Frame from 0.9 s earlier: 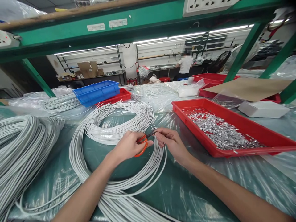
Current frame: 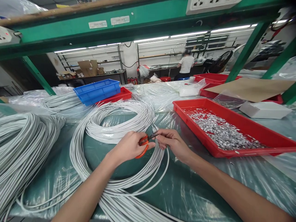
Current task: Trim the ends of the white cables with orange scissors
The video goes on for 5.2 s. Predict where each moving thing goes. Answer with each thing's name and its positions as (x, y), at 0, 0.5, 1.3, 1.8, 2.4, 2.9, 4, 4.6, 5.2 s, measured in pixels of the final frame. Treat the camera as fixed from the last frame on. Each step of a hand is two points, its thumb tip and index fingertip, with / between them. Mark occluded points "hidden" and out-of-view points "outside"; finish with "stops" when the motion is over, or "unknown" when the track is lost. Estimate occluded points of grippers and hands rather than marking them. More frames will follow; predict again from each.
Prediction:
left hand: (152, 144)/(139, 145) (153, 143)/(137, 145) (157, 143)/(145, 151) (155, 144)/(141, 146) (156, 143)/(140, 146) (157, 144)/(144, 150) (159, 145)/(142, 149) (157, 145)/(139, 147) (157, 144)/(145, 152)

